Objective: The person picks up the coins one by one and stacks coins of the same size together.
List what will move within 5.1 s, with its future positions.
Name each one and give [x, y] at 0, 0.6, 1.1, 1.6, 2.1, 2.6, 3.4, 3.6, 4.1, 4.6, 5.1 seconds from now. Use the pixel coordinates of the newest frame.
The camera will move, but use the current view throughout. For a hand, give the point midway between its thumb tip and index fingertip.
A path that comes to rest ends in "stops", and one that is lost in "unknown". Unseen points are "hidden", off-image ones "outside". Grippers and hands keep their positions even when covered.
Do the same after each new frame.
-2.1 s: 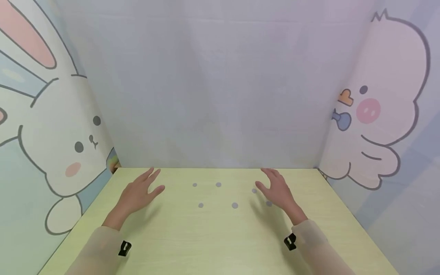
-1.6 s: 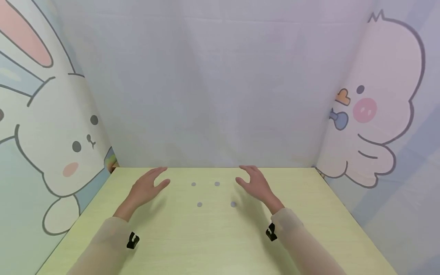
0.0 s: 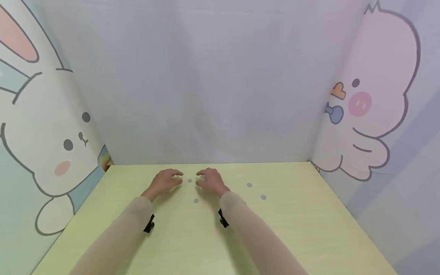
small silver coin: [190, 180] [190, 180] [190, 180] [190, 184] [188, 186] [186, 188] [183, 191] [182, 193] [180, 197] [178, 200] [176, 203]
left hand: [180, 178] [184, 181] [186, 183] [186, 186] [185, 188] [184, 190] [181, 194] [180, 195] [177, 199] [174, 201] [172, 205]
right hand: [196, 180] [193, 182] [191, 183] [191, 186] [188, 188] [187, 190] [184, 195] [183, 196] [181, 199] [178, 202] [176, 205]

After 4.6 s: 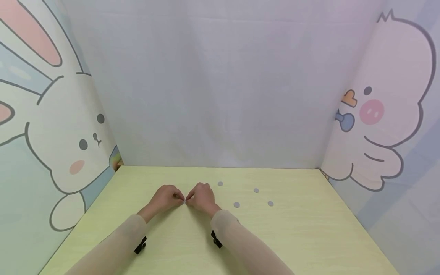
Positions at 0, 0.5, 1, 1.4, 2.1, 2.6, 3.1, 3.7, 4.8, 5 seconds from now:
small silver coin: [185, 202] [183, 205] [181, 208] [179, 210] [176, 217] [174, 221] [172, 226] stops
left hand: [181, 203] [179, 207] [177, 210] [175, 213] [173, 219] [171, 224] [170, 229] stops
right hand: [184, 205] [183, 207] [180, 210] [178, 214] [176, 220] [174, 224] [171, 230] [170, 231] [203, 201] [205, 202]

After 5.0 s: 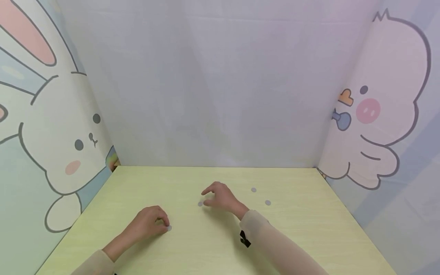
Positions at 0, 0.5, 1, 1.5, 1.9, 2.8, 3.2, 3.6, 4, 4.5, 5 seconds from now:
small silver coin: [200, 204] [200, 204] [200, 204] [200, 204] [200, 204] [200, 206] [200, 206] [199, 207] [196, 209] [191, 214] [184, 221]
right hand: [202, 202] [202, 205] [200, 206] [199, 206] [198, 207] [199, 209] [199, 208] [199, 209] [196, 211] [190, 216] [183, 223]

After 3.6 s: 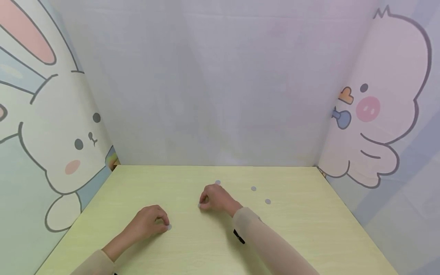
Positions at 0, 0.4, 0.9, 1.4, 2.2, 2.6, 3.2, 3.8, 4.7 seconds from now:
small silver coin: [199, 205] [196, 208] [191, 213] [184, 220] [174, 224] [172, 225] stops
right hand: [199, 208] [196, 210] [190, 215] [183, 222] [173, 228] [171, 229] stops

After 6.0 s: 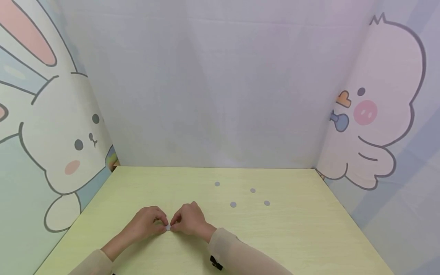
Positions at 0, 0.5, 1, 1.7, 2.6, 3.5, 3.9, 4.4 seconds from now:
right hand: [168, 231] [168, 231] [168, 231] [174, 224] [201, 190] [220, 184] stops

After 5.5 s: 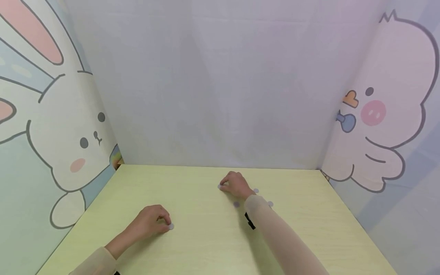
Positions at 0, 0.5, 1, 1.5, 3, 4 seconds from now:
larger silver coin: [220, 186] [221, 188] [218, 193] [216, 198] [213, 217] [213, 224]
right hand: [219, 189] [220, 190] [216, 197] [215, 202] [212, 220] [213, 227]

